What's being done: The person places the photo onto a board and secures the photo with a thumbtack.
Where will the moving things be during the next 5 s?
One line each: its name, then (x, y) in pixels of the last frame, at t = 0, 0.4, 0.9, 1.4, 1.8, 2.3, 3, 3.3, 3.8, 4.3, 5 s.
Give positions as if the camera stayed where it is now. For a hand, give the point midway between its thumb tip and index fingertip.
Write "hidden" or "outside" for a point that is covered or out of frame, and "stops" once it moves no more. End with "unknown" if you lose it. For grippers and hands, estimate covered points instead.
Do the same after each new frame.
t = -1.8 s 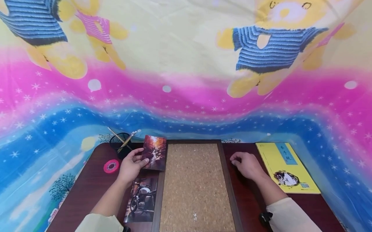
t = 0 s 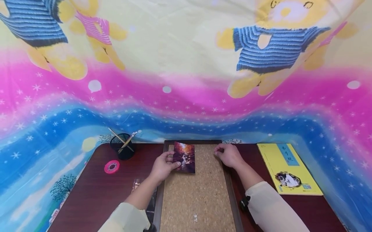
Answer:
orange autumn scene photo: (184, 158) (187, 158) (191, 158) stops
small thumbtack: hidden hidden hidden (201, 147) (196, 147) (193, 148) stops
left hand: (179, 159) (182, 158) (186, 161) stops
right hand: (217, 152) (214, 152) (209, 151) (203, 148) (199, 147) (195, 147) stops

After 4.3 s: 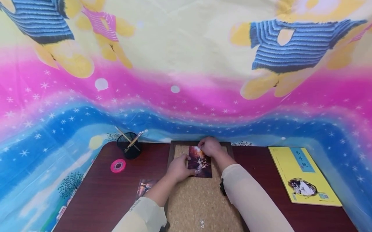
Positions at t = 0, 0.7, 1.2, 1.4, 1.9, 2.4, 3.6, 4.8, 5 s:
left hand: (195, 166) (195, 165) (196, 168) (194, 168) (183, 167) (173, 168) (157, 178) (150, 190) (149, 191)
right hand: (201, 147) (203, 146) (207, 146) (210, 147) (223, 150) (236, 153) (253, 165) (257, 171) (257, 171)

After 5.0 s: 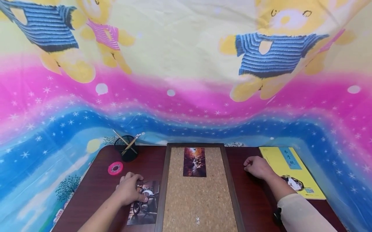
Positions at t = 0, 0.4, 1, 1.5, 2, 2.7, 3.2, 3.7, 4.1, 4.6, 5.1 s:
motorcycle photo: (144, 202) (144, 202) (142, 200) (143, 201) (143, 199) (143, 197) (142, 194) (149, 193) (160, 193) (169, 194) (176, 196)
left hand: (146, 191) (146, 192) (146, 189) (146, 190) (146, 186) (145, 186) (144, 181) (153, 179) (162, 179) (171, 180) (178, 182)
right hand: (248, 169) (247, 169) (247, 169) (247, 169) (247, 168) (243, 167) (241, 168) (237, 169) (233, 170) (227, 171) (223, 173)

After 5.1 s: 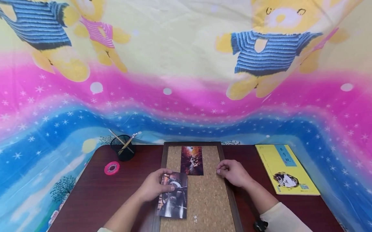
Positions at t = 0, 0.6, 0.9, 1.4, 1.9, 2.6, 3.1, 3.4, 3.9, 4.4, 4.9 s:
motorcycle photo: (173, 195) (182, 198) (187, 198) (189, 198) (193, 198) stops
small thumbtack: hidden hidden (210, 173) (205, 174) (199, 175) (194, 177) stops
left hand: (175, 181) (182, 184) (185, 184) (189, 185) stops
right hand: (220, 171) (216, 173) (212, 173) (207, 174) (202, 177) (198, 180) (196, 180) stops

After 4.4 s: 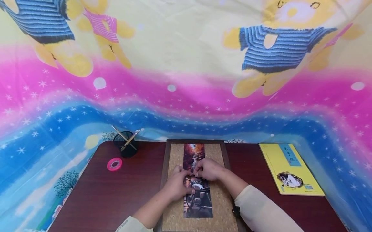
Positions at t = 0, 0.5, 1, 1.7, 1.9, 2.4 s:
right hand: (198, 176) (198, 176) (198, 176) (201, 176) (204, 175) (211, 175)

